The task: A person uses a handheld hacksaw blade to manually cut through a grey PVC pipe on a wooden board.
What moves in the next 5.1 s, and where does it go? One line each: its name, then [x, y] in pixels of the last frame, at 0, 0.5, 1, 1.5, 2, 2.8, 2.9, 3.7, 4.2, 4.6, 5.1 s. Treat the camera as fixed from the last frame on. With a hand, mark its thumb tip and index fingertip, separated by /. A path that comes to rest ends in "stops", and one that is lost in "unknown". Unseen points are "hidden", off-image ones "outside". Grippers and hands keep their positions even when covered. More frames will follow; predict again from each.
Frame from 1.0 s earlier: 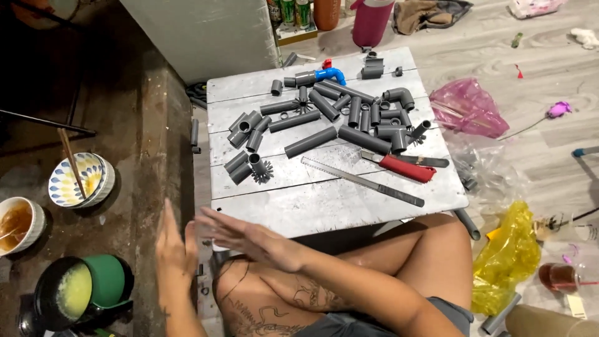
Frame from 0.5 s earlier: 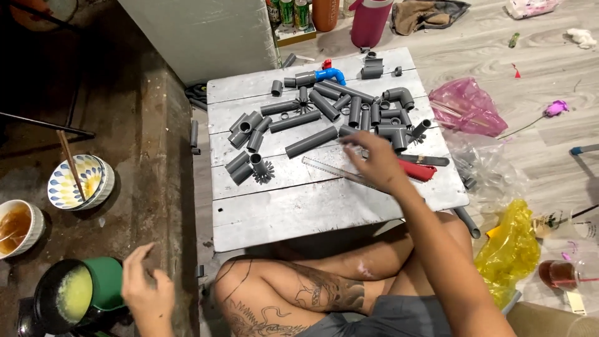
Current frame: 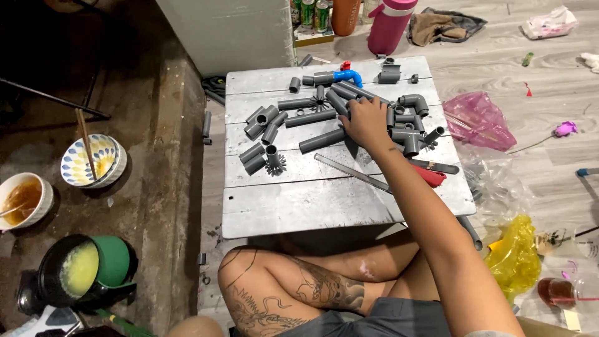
wide grey PVC pipe with splayed fins: [274, 160] [274, 160] [274, 160] [292, 168] [296, 173] [297, 172] [296, 172] [326, 175] [312, 181] [323, 186] [328, 193]
narrow grey PVC pipe with splayed fins: [431, 138] [431, 138] [431, 138] [431, 138] [431, 138] [431, 138] [431, 138] [447, 133] [340, 189] [343, 194] [368, 196]
short grey PVC pipe: [343, 92] [343, 92] [343, 92] [340, 95] [306, 145] [304, 146] [305, 146] [272, 178] stops
right hand: [344, 118]/[350, 109] [353, 116]/[354, 108] [359, 116]/[353, 112] [348, 101]/[350, 97] [305, 154]/[299, 137] [306, 161]/[294, 140] [309, 160]/[297, 140] [439, 136]/[449, 123] [329, 192]/[337, 163] [338, 200]/[336, 172] [361, 198]/[356, 179]

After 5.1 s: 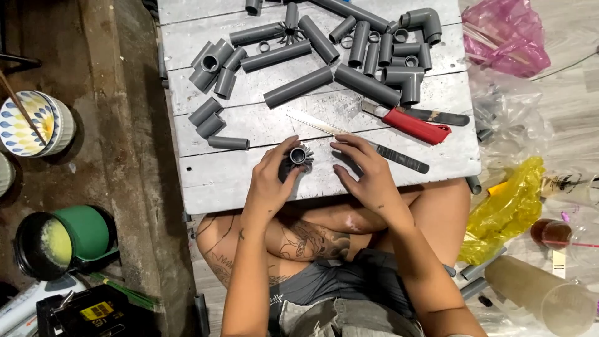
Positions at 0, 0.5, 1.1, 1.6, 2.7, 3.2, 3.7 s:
wide grey PVC pipe with splayed fins: [299, 157] [296, 155] [267, 156] [289, 159] [295, 159] stops
narrow grey PVC pipe with splayed fins: [345, 161] [344, 165] [299, 155] [302, 149] [295, 151] stops
left hand: [301, 168]/[296, 138] [298, 161]/[290, 139] [265, 161]/[247, 149] [298, 163]/[288, 141] [291, 179]/[271, 153] [306, 193]/[289, 154] [307, 173]/[276, 135]
right hand: [337, 164]/[330, 142] [334, 166]/[328, 149] [306, 162]/[301, 143] [321, 152]/[315, 144] [271, 296]/[246, 278] [301, 299]/[271, 263] [336, 182]/[337, 154]

